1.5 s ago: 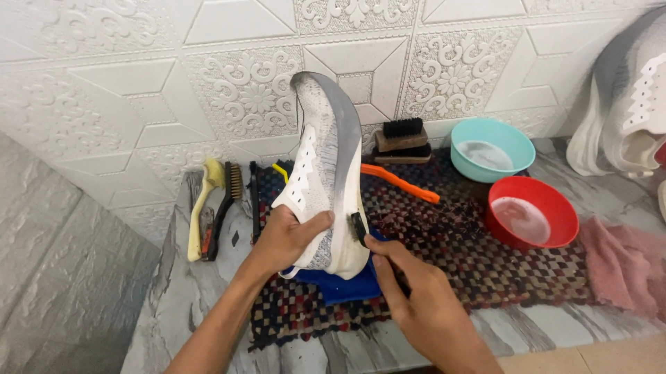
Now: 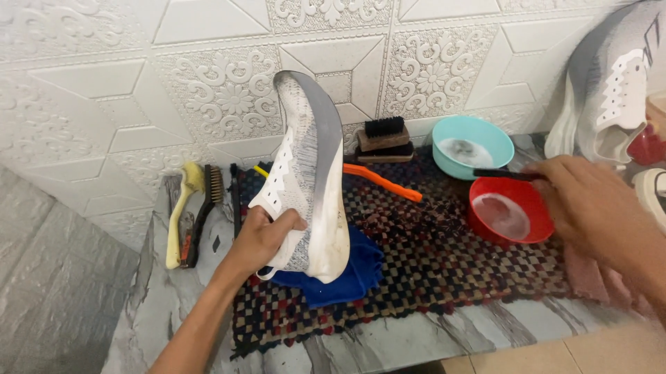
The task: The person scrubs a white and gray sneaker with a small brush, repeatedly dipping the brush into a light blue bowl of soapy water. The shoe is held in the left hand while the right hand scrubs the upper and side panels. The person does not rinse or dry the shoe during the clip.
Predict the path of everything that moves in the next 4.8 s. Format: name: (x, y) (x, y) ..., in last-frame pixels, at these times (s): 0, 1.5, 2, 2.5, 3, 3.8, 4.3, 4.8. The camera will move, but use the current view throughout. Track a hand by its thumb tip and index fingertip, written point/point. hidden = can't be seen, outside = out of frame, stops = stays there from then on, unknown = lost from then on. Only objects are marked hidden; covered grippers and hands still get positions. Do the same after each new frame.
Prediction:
white and gray sneaker: (308, 179) (322, 174) (321, 176) (320, 175) (321, 177) (315, 176) (312, 180) (308, 177)
small black brush: (522, 176) (364, 202) (373, 174) (396, 144) (392, 170) (383, 181) (487, 116) (506, 131)
left hand: (304, 219)/(290, 236) (314, 222)/(293, 241) (304, 223)/(308, 236) (306, 228)/(305, 243) (306, 224)/(309, 236) (302, 222)/(308, 231) (309, 227)/(282, 248) (305, 224)/(268, 247)
right hand: (537, 190)/(527, 173) (337, 243)/(356, 230) (339, 219)/(361, 205) (358, 178)/(380, 168) (353, 201)/(378, 195) (343, 213)/(365, 206) (494, 123)/(492, 115) (511, 138)/(505, 126)

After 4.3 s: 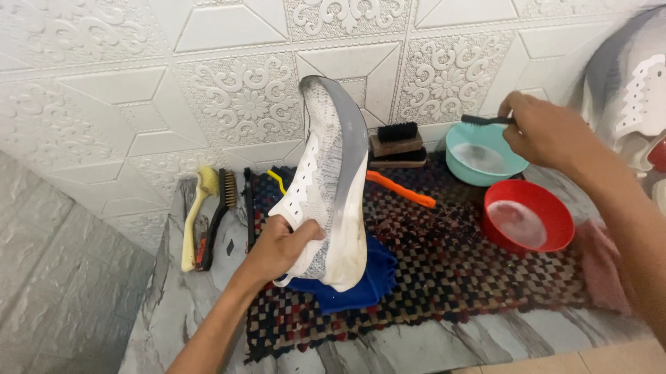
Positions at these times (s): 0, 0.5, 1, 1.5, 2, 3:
small black brush: (504, 122) (522, 136) (549, 209) (442, 185) (411, 166) (391, 225)
left hand: (324, 231)/(297, 251) (320, 227)/(284, 250) (317, 226)/(283, 248) (327, 231)/(283, 246) (324, 232)/(280, 251) (322, 232)/(297, 256)
right hand: (511, 128)/(508, 120) (528, 143)/(521, 131) (565, 222)/(554, 202) (408, 216)/(415, 209) (380, 199)/(384, 192) (369, 251)/(373, 242)

